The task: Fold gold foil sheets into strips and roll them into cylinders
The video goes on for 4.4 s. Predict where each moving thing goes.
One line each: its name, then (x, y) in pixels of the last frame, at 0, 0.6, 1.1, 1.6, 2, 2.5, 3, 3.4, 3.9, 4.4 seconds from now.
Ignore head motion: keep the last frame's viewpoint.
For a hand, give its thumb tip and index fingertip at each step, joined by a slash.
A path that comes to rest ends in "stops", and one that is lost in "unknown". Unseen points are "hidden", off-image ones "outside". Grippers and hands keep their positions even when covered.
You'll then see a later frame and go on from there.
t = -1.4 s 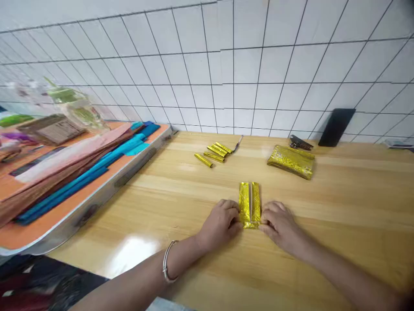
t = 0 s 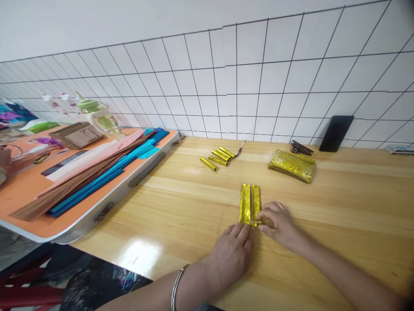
left hand: (252, 249)/(254, 240) (251, 253)/(254, 240) (252, 256)/(255, 241) (252, 254)/(256, 241) (251, 254)/(255, 240) (252, 253)/(257, 235) (253, 254)/(256, 235) (251, 254)/(254, 233) (250, 251)/(251, 233) (251, 251)/(257, 231)

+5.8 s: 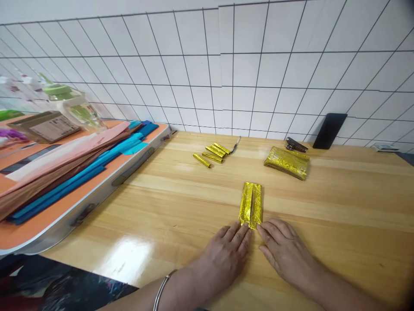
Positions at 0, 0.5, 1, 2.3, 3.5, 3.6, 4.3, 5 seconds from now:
partly folded gold foil sheet: (251, 206) (251, 205) (252, 206) (260, 216) (245, 218) (245, 219) (247, 218) (248, 219)
left hand: (248, 254)/(253, 233) (251, 250)/(252, 232) (251, 250)/(253, 235) (243, 201)/(248, 201) (243, 204)/(252, 199) (240, 204)/(251, 199) (229, 223)/(242, 204) (235, 236)/(240, 234)
right hand: (263, 245)/(257, 230) (263, 245)/(258, 232) (265, 245)/(259, 233) (281, 225)/(273, 222) (253, 215)/(250, 193) (250, 213)/(247, 193) (260, 218)/(254, 197) (268, 240)/(257, 232)

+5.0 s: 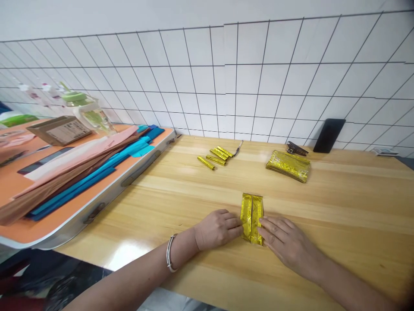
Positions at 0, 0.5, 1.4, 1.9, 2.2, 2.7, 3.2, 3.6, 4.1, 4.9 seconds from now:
left hand: (239, 234)/(243, 232) (241, 234)/(243, 235) (244, 227)/(246, 229) (244, 232)/(246, 232) (243, 229)/(244, 231) (242, 228)/(241, 230) (242, 228)/(241, 230) (241, 229)/(240, 230) (239, 228)/(241, 228) (246, 245)/(252, 235)
right hand: (271, 239)/(259, 231) (268, 237)/(260, 236) (267, 233)/(263, 234) (269, 233)/(268, 236) (269, 233)/(270, 236) (268, 231)/(268, 233) (268, 232)/(270, 234) (266, 231)/(271, 234) (266, 231)/(271, 234) (265, 230)/(268, 230)

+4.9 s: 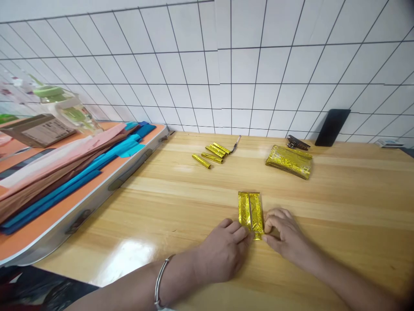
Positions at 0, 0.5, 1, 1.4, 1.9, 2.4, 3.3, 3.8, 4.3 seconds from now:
left hand: (247, 254)/(253, 242) (247, 254)/(255, 239) (237, 264)/(251, 242) (236, 261)/(247, 243) (240, 266)/(250, 240) (240, 266)/(250, 241) (234, 253)/(246, 242) (236, 255)/(247, 243) (237, 256)/(246, 242)
right hand: (266, 235)/(270, 235) (269, 235)/(262, 234) (271, 253)/(257, 241) (273, 258)/(258, 243) (277, 253)/(255, 240) (267, 257)/(255, 241) (275, 256)/(262, 242) (275, 255)/(259, 242) (276, 253)/(260, 239)

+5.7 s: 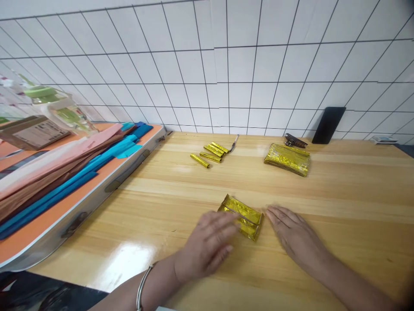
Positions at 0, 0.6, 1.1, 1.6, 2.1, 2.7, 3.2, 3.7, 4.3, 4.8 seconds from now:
left hand: (229, 247)/(241, 225) (234, 242)/(234, 206) (239, 243)/(231, 207) (229, 234)/(229, 202) (220, 228)/(231, 224) (222, 218)/(232, 212) (224, 220)/(232, 208) (224, 221)/(233, 212) (226, 242)/(234, 210) (225, 228)/(234, 210)
right hand: (282, 228)/(266, 213) (267, 249)/(257, 221) (270, 245)/(262, 215) (257, 235)/(253, 210) (265, 229)/(255, 209) (265, 226)/(254, 210) (262, 221)/(254, 207) (262, 221)/(253, 206) (270, 224)/(258, 209) (265, 225)/(256, 215)

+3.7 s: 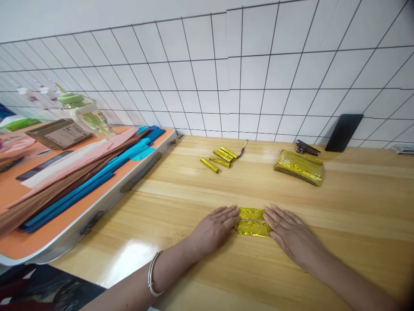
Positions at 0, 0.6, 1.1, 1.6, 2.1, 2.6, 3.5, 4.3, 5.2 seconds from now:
left hand: (233, 230)/(242, 221) (236, 254)/(245, 220) (235, 238)/(244, 220) (234, 238)/(240, 230) (234, 234)/(238, 231) (233, 235)/(239, 232) (237, 238)/(249, 232) (238, 238)/(250, 232) (230, 233)/(237, 230)
right hand: (273, 232)/(263, 216) (282, 237)/(269, 220) (277, 237)/(267, 226) (276, 237)/(268, 227) (276, 238)/(270, 226) (276, 237)/(271, 236) (280, 236)/(258, 231) (279, 239)/(254, 232) (276, 240)/(272, 235)

